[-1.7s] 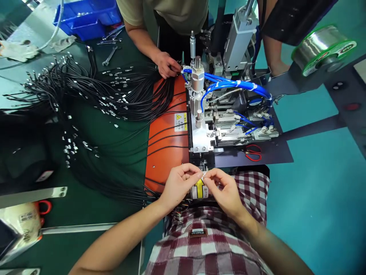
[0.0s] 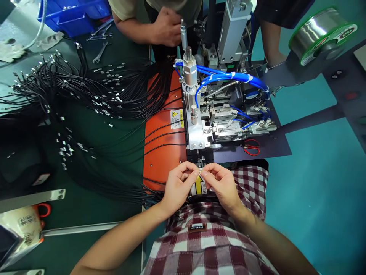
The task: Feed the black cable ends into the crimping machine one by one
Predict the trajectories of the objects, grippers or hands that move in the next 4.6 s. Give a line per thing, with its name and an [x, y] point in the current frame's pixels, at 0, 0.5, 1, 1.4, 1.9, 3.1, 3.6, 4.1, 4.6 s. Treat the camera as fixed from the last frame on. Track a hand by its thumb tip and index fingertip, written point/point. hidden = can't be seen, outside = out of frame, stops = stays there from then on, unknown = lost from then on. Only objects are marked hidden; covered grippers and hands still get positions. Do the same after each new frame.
black cable: [146, 179] [148, 179] [148, 178] [146, 179] [147, 179] [149, 168] stops
left hand: [201, 171]/[197, 175] [200, 170]/[197, 174] [199, 170]/[196, 174] [201, 171]/[197, 175] [203, 171]/[199, 175] [193, 164]/[201, 159] stops
right hand: [201, 172]/[203, 174] [201, 171]/[202, 175] [201, 172]/[202, 176] [205, 169]/[202, 171] [203, 169]/[205, 175] [205, 154]/[206, 160] stops

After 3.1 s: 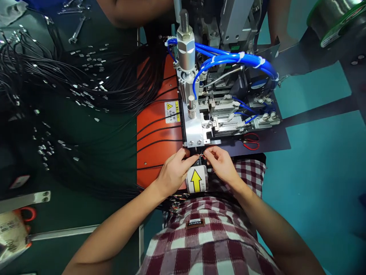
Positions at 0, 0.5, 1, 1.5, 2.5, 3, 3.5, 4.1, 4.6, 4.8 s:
black cable: [142, 168] [143, 166] [141, 166] [145, 165] [150, 159] [147, 161] [153, 161] stops
right hand: [204, 151]/[204, 156] [204, 151]/[204, 157] [203, 151]/[205, 158] [204, 151]/[205, 157] [204, 152]/[203, 154] [206, 151]/[205, 156] [204, 159]/[204, 164] [208, 153]/[207, 159] [205, 151]/[205, 157] [204, 151]/[205, 158]

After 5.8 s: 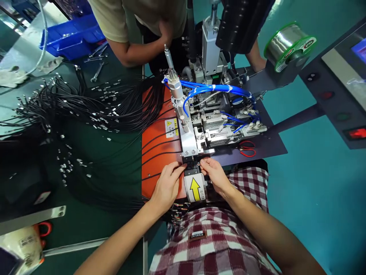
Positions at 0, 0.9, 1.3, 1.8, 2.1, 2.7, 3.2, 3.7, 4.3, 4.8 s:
black cable: [146, 178] [142, 165] stops
black cable: hidden hidden [146, 203] [138, 195] [143, 189] [144, 185] [143, 186] [144, 186] [143, 194] [143, 193]
left hand: [178, 176]/[188, 167] [173, 164]/[178, 153] [149, 203]/[154, 200] [148, 194]/[150, 191] [174, 191]/[177, 185] [194, 184]/[196, 187] [193, 181]/[198, 180] [194, 182]/[197, 183] [192, 186]/[195, 184] [191, 181]/[193, 182]
right hand: [200, 159]/[202, 166] [226, 166]/[222, 169] [226, 166]/[222, 169] [210, 174]/[210, 174] [198, 182]/[197, 181] [207, 177]/[206, 181] [204, 173]/[204, 178] [202, 176]/[202, 180] [205, 183]/[199, 178] [203, 184]/[199, 182]

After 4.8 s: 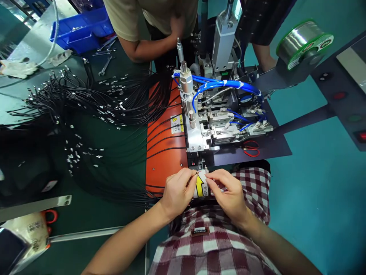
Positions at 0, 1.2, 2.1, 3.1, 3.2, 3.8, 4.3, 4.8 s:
right hand: [208, 180]/[204, 178] [199, 177]/[198, 182] [202, 172]/[201, 172] stops

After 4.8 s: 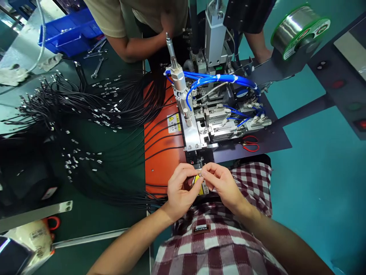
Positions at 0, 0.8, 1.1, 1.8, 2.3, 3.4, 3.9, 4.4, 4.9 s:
left hand: [201, 178]/[201, 175] [203, 181]/[197, 172] [202, 178]/[200, 168] [191, 166]/[199, 161] stops
right hand: [200, 171]/[204, 177] [205, 187]/[201, 190] [204, 172]/[207, 179] [204, 156]/[206, 160] [203, 156]/[205, 160] [205, 156]/[205, 159] [206, 156]/[205, 159] [205, 156]/[203, 156] [204, 155]/[204, 159]

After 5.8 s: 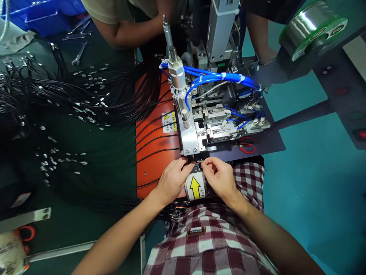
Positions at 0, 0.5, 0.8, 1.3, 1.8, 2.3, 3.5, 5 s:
black cable: [141, 186] [142, 185] [142, 185] [143, 187] [143, 192] [138, 155] stops
black cable: hidden hidden hidden hidden hidden hidden [109, 199] [139, 200]
left hand: [189, 169]/[195, 163] [189, 169]/[195, 163] [189, 169]/[194, 163] [187, 170]/[192, 165] [188, 171]/[195, 163] [172, 182]/[176, 165] [145, 191]/[153, 183] [193, 181]/[195, 178]
right hand: [203, 164]/[202, 167] [203, 161]/[203, 165] [203, 158]/[203, 161] [200, 158]/[201, 164] [200, 158]/[202, 164] [200, 159]/[201, 163] [217, 172]/[215, 175] [196, 181]/[196, 183]

